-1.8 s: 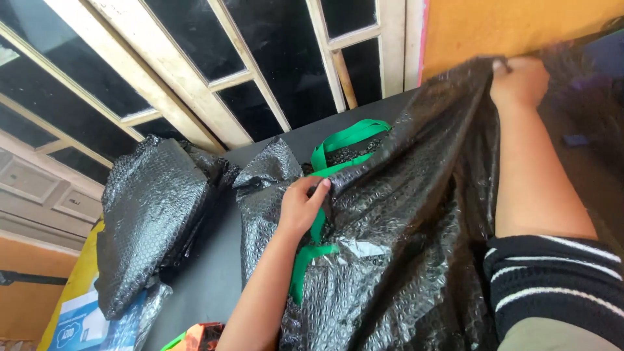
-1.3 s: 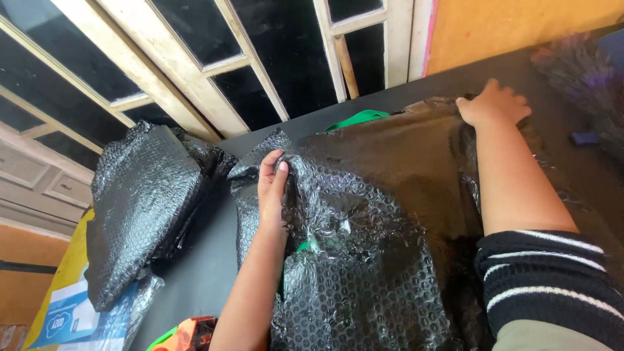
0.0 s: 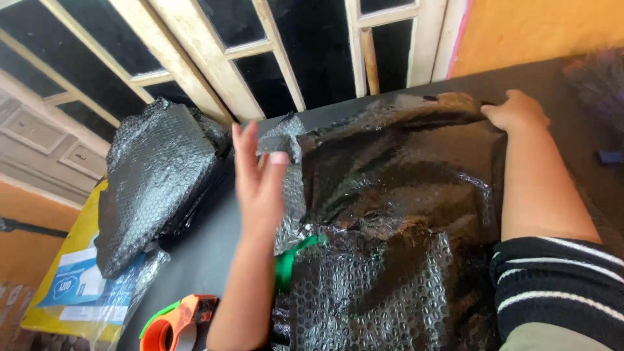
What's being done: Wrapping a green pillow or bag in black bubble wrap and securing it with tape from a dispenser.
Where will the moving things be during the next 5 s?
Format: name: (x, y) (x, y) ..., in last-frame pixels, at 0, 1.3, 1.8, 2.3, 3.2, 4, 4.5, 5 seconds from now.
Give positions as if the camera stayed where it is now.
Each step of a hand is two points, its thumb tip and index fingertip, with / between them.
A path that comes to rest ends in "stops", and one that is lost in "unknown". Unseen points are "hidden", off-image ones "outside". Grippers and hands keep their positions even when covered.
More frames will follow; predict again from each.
black bubble wrap sheet: (400, 214) (410, 216) (408, 209) (411, 198) (408, 209) (417, 260) (406, 256) (397, 266)
left hand: (282, 155)/(258, 124) (312, 168)/(317, 143) (274, 123)/(273, 132) (256, 139)/(256, 139) (252, 202)/(247, 174) (291, 276)/(288, 234) (299, 268)/(298, 235) (260, 264)/(261, 230)
right hand: (482, 106)/(511, 91) (334, 159)/(318, 133) (308, 212)/(297, 187) (310, 210)/(298, 184) (308, 211)/(298, 184) (335, 260)/(328, 231) (293, 218)/(292, 198) (305, 279)/(291, 238)

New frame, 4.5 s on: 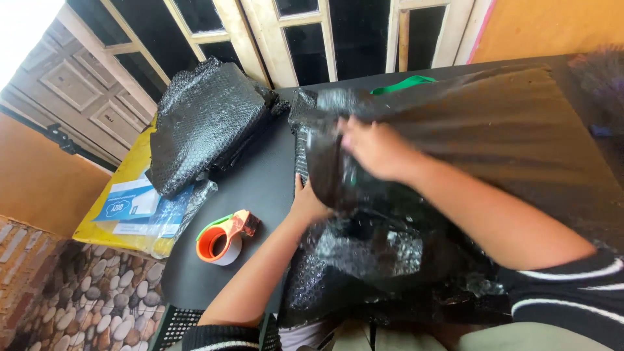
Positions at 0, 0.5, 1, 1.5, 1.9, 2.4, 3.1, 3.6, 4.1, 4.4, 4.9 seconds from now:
black bubble wrap sheet: (429, 185) (424, 187) (427, 188) (438, 188) (449, 205) (450, 201) (452, 197) stops
left hand: (332, 202)/(334, 176) (316, 175)/(315, 154) (322, 191)/(327, 184) (324, 192)/(330, 182) stops
right hand: (349, 138)/(344, 128) (343, 201)/(334, 169) (341, 190)/(336, 161) (399, 271)/(409, 276) (398, 317)/(402, 330) (400, 327)/(392, 309) (504, 242)/(492, 232) (529, 263)/(503, 244) (501, 225)/(502, 231) (495, 220)/(486, 210) (490, 217)/(484, 211)

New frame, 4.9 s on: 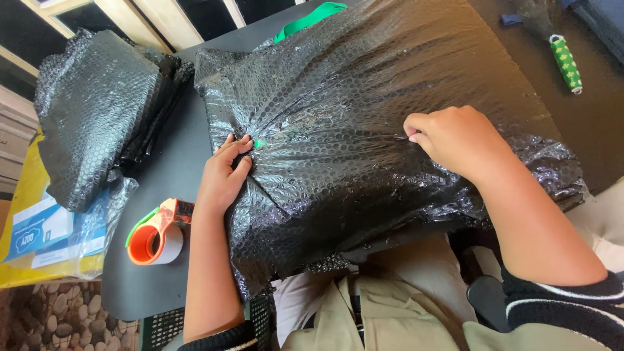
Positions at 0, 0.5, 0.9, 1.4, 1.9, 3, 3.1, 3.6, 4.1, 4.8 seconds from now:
black bubble wrap sheet: (380, 127) (380, 131) (370, 129) (364, 128) (366, 85) (357, 79) (357, 80) (361, 79) (365, 79) (375, 80)
green bag with handles: (259, 144) (259, 144) (259, 144) (257, 136) (253, 84) (257, 58) stops
orange tape dispenser: (158, 235) (158, 235) (158, 235) (156, 232) (144, 241) (176, 229) stops
left hand: (247, 159)/(253, 144) (245, 160)/(252, 144) (180, 152)/(180, 130) (175, 241)/(116, 233) (170, 247)/(118, 255) (204, 231)/(137, 253) (205, 232)/(160, 250) (287, 200)/(284, 198) (286, 197)/(283, 196) (290, 204)/(284, 203)
right hand: (417, 138)/(412, 134) (430, 147)/(428, 141) (409, 185)/(411, 160) (336, 236)/(318, 217) (330, 160)/(305, 134) (303, 193)/(303, 190) (303, 192)/(304, 189) (304, 197)/(302, 189) stops

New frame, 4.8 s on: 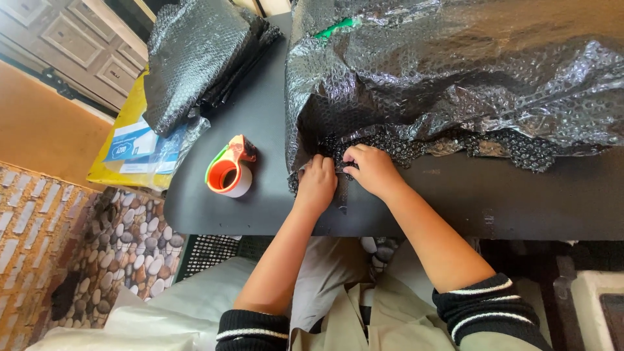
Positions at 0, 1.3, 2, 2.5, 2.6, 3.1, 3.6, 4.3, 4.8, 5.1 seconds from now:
black bubble wrap sheet: (449, 66) (453, 67) (445, 67) (443, 68) (443, 67) (437, 63) (427, 64) (428, 66) stops
left hand: (331, 173)/(326, 170) (332, 175)/(331, 175) (324, 169)/(332, 166) (325, 168)/(328, 159) (325, 169)/(330, 160) (330, 161)/(333, 152) (332, 154)/(333, 150) (324, 149)/(327, 146) stops
right hand: (349, 170)/(348, 162) (341, 169)/(347, 176) (351, 186)/(349, 189) (333, 171)/(333, 170) (334, 171)/(335, 171) (338, 167)/(346, 166) (345, 155)/(352, 160) (343, 153)/(345, 150) (334, 155)/(340, 143) (334, 156)/(336, 143)

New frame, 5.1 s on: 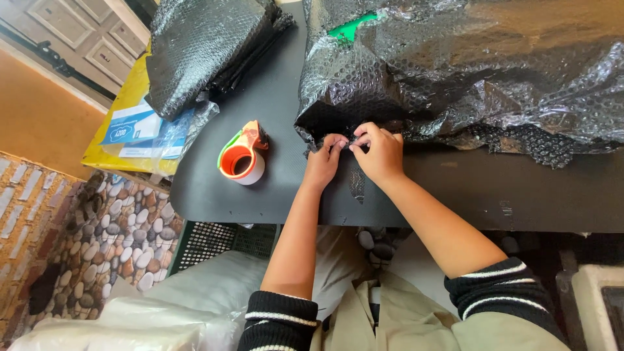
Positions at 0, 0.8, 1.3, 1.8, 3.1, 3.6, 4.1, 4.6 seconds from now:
black bubble wrap sheet: (458, 63) (455, 67) (468, 66) (471, 65) (470, 83) (463, 82) (468, 83) (472, 74)
scrap of clear tape: (349, 143) (359, 150) (375, 160) (382, 187) (395, 248) (613, 222) (586, 235) (586, 235)
left hand: (342, 142)/(345, 139) (345, 139)/(348, 137) (345, 139)/(348, 136) (352, 155)/(353, 156) (362, 163)/(358, 152) stops
right hand: (354, 149)/(357, 135) (374, 154)/(372, 134) (390, 168)/(388, 152) (391, 196)/(386, 186) (402, 269)/(395, 249) (565, 228)/(573, 221) (555, 246)/(561, 237) (619, 218)/(610, 215)

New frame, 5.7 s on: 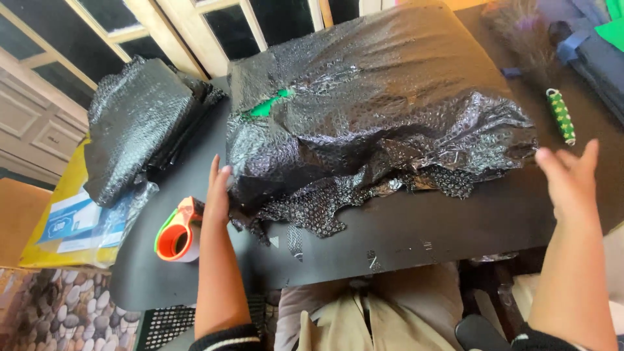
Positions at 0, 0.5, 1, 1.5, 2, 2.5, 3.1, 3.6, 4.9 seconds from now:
black bubble wrap sheet: (375, 112) (382, 129) (400, 139) (332, 133) (314, 151) (334, 146) (364, 118) (369, 105) (370, 110)
green bag with handles: (267, 104) (311, 154) (377, 190) (384, 176) (384, 173) (403, 145) (442, 55) (443, 58) (429, 68)
left hand: (230, 169)/(221, 155) (299, 255)/(297, 209) (250, 158)/(244, 142) (263, 218)/(261, 214) (354, 297)/(377, 253) (209, 132)/(173, 106) (257, 208)/(232, 154) (244, 172)/(229, 151) (222, 201)/(216, 193)
right hand: (539, 152)/(590, 140) (474, 113)/(508, 80) (487, 152)/(495, 141) (417, 147)/(410, 128) (407, 120)/(404, 88) (394, 267)/(441, 212) (443, 185)/(467, 130) (438, 156)/(471, 141) (307, 162)/(297, 155)

